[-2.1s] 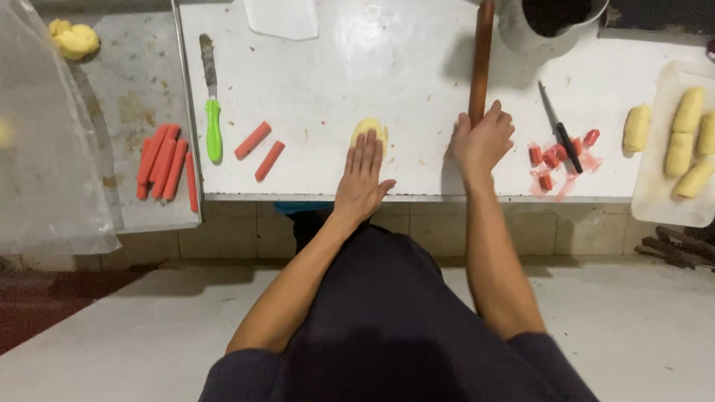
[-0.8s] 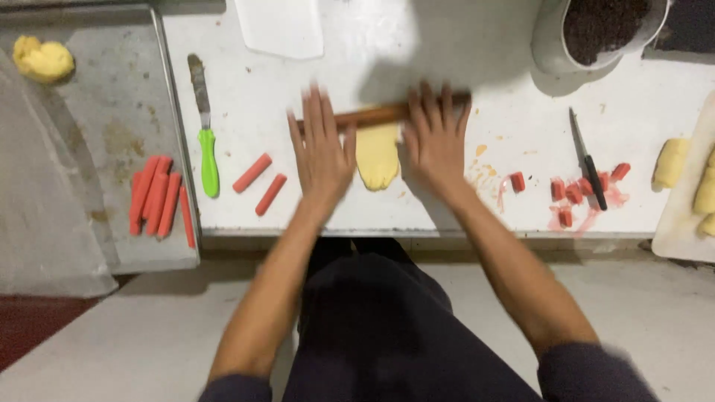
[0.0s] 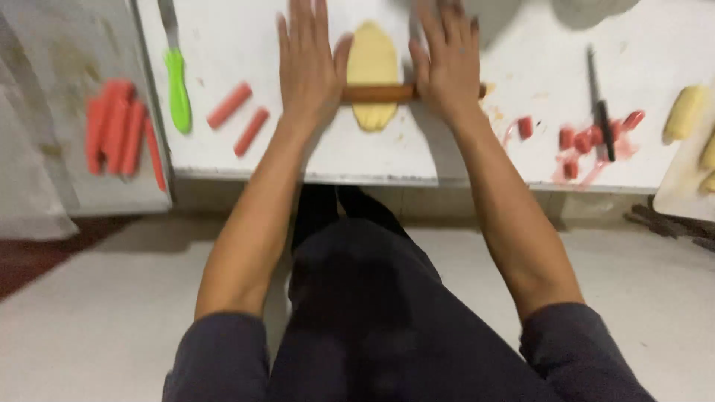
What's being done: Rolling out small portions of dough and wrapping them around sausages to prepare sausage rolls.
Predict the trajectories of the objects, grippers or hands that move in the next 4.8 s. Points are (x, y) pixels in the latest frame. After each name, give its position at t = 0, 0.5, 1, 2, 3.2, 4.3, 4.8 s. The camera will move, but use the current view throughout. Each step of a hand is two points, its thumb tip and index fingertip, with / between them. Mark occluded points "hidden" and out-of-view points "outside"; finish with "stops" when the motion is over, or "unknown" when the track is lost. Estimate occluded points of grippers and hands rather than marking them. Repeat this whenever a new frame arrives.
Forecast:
wooden rolling pin: (385, 93) (384, 171) (382, 159) (493, 107) stops
yellow dough portion: (372, 76) (372, 76) (372, 76) (375, 127) (375, 103) (374, 116) (368, 117)
left hand: (357, 57)/(330, 13) (340, 176)/(335, 155) (353, 192)/(327, 158) (363, 71)/(364, 69) (368, 179)/(363, 160) (371, 61)/(368, 58) (271, 36)/(246, 2)
right hand: (409, 59)/(419, 27) (409, 177)/(413, 155) (407, 182)/(414, 153) (385, 72)/(387, 70) (382, 178)/(385, 158) (392, 58)/(395, 52) (351, 87)/(364, 37)

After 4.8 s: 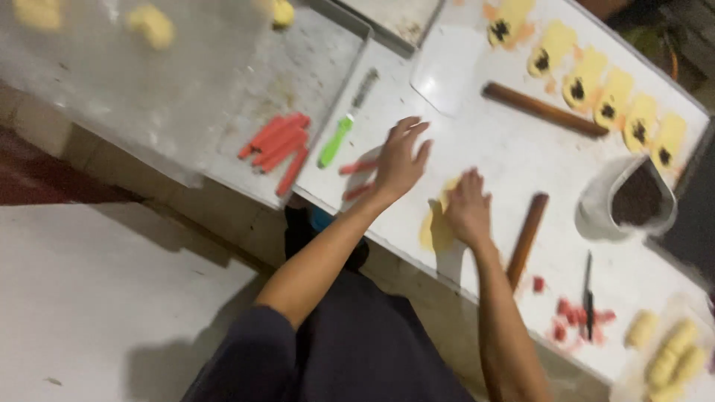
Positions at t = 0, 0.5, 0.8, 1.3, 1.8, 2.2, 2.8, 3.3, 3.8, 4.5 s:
yellow dough portion: (441, 216) (448, 215) (448, 215) (448, 215) (447, 226) (460, 224) (447, 238) (462, 211) (458, 229) (459, 273)
red sausage: (357, 192) (357, 192) (366, 199) (467, 186) (457, 193) hidden hidden hidden hidden hidden
left hand: (427, 141)/(424, 118) (287, 140)/(290, 135) (363, 197)/(365, 182) (465, 184)/(470, 173) (449, 195)/(458, 185) (457, 208)/(468, 195) (449, 221)/(454, 208) (450, 228)/(446, 226) (436, 253)/(443, 238) (419, 272)/(437, 256)
right hand: (451, 191)/(470, 169) (378, 188)/(378, 174) (371, 200)/(375, 192) (476, 190)/(484, 181) (469, 201)/(472, 191) (466, 206)/(475, 192) (451, 221)/(455, 208) (445, 236)/(452, 220) (435, 250)/(443, 235) (427, 280)/(439, 262)

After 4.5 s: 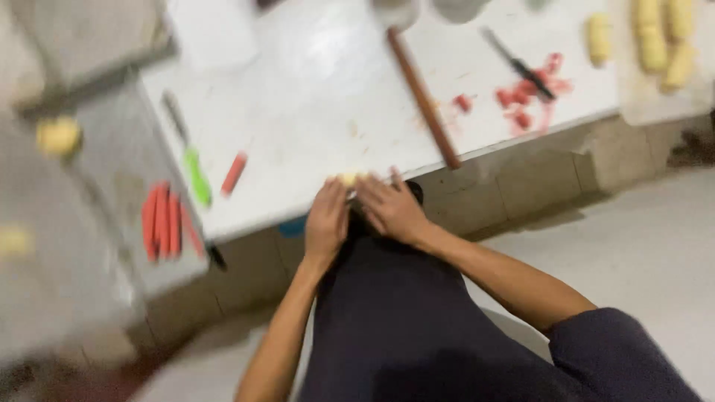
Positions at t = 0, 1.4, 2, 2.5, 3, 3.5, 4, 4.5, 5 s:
yellow dough portion: (351, 180) outside stops
yellow dough portion: hidden hidden hidden outside outside outside (196, 133) (298, 133) (327, 127)
clear plastic sheet: (56, 257) hidden (47, 248) outside outside outside (73, 240) stops
left hand: (345, 203)/(341, 179) (376, 161)/(365, 148) (67, 259)/(52, 258) outside unknown
right hand: (357, 203)/(349, 181) (427, 161)/(416, 163) (214, 199)/(209, 201) (33, 245)/(14, 220) outside (21, 287)/(16, 269) (279, 135)/(296, 108) (332, 130)/(331, 122) (354, 124)/(353, 108)

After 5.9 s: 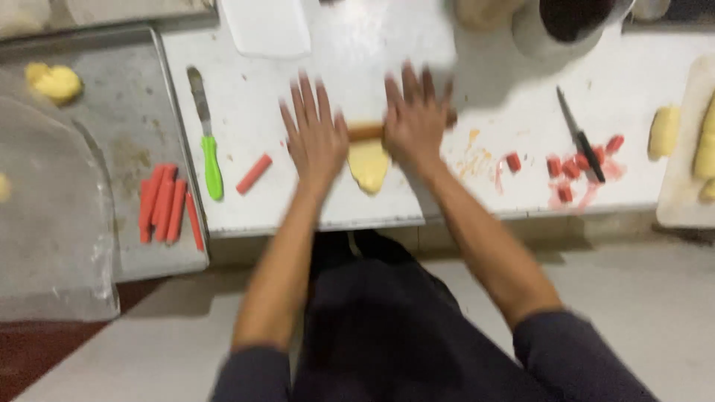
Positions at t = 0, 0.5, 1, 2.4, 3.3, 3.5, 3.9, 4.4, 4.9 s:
wooden rolling pin: (371, 132) (370, 92) (389, 136) (471, 131) stops
yellow dough portion: (369, 159) (369, 159) (369, 159) (366, 170) (363, 140) (360, 146) stops
red sausage: (254, 174) (254, 174) (254, 174) (254, 174) (254, 174) (254, 174) (254, 174) (254, 174) (367, 113)
left hand: (340, 112)/(320, 79) (344, 100)/(316, 64) (366, 134)/(342, 110) (356, 129)/(354, 124) (349, 181)/(345, 173) (359, 214)/(348, 196) (364, 210)/(364, 189) (257, 180)/(237, 167) (353, 120)/(351, 109)
right hand: (393, 103)/(390, 73) (391, 101)/(393, 63) (401, 127)/(413, 115) (370, 119)/(378, 120) (392, 176)/(391, 173) (383, 215)/(383, 195) (363, 214)/(356, 191) (348, 188)/(343, 181) (374, 112)/(373, 100)

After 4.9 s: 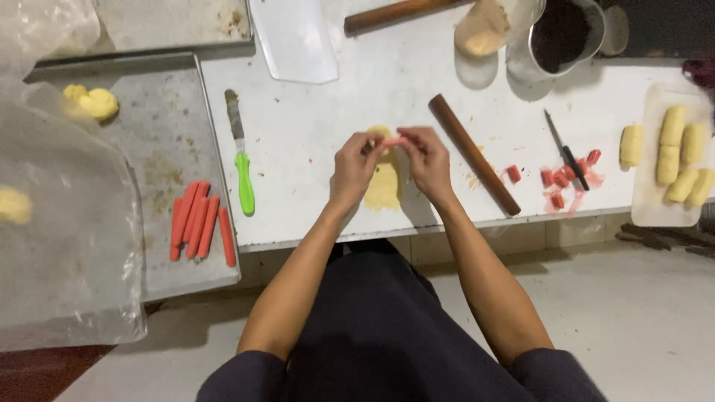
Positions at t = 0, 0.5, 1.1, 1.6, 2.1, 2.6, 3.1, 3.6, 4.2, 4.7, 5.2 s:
yellow dough portion: (382, 173) (383, 176) (395, 178) (395, 178) (395, 178) (397, 182) (377, 183) (389, 201) (402, 215) (500, 225) (609, 237)
red sausage: (392, 142) (378, 139) (420, 143) (378, 131) (378, 137) hidden hidden hidden hidden hidden hidden
left hand: (382, 148)/(381, 139) (376, 142)/(370, 135) (374, 123)/(362, 98) (375, 129)/(374, 121) (377, 148)/(375, 127) (388, 159)/(381, 150) (384, 189)/(384, 169) (389, 197)/(387, 182) (392, 215)/(389, 199) (389, 230)/(391, 205) (433, 207)/(428, 181)
right hand: (401, 141)/(400, 131) (385, 138)/(391, 135) (429, 149)/(430, 141) (391, 131)/(388, 124) (392, 140)/(389, 129) (391, 161)/(386, 149) (387, 184)/(382, 168) (396, 193)/(390, 184) (393, 218)/(390, 204) (384, 244)/(389, 215) (553, 237)/(542, 217)

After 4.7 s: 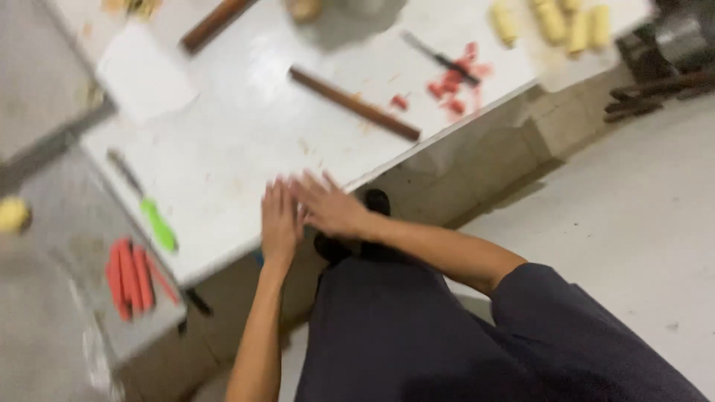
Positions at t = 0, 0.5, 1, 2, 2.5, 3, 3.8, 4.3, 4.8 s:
yellow dough portion: (349, 150) (442, 111) (537, 46) hidden hidden hidden hidden hidden (487, 41)
clear plastic sheet: (50, 324) (50, 324) (50, 324) (50, 324) (50, 324) outside outside outside outside
left hand: (305, 210)/(289, 186) (306, 166)/(294, 146) (284, 211)/(276, 206) (135, 294)/(127, 291) (50, 338)/outside (67, 345)/(15, 346) outside (60, 299)/(13, 302) outside
right hand: (301, 223)/(292, 195) (434, 139)/(423, 128) (503, 53)/(504, 38) (244, 207)/(241, 201) (242, 220)/(244, 213) (213, 226)/(218, 218) (211, 231)/(217, 223) (217, 221)/(218, 211) (378, 130)/(378, 121)

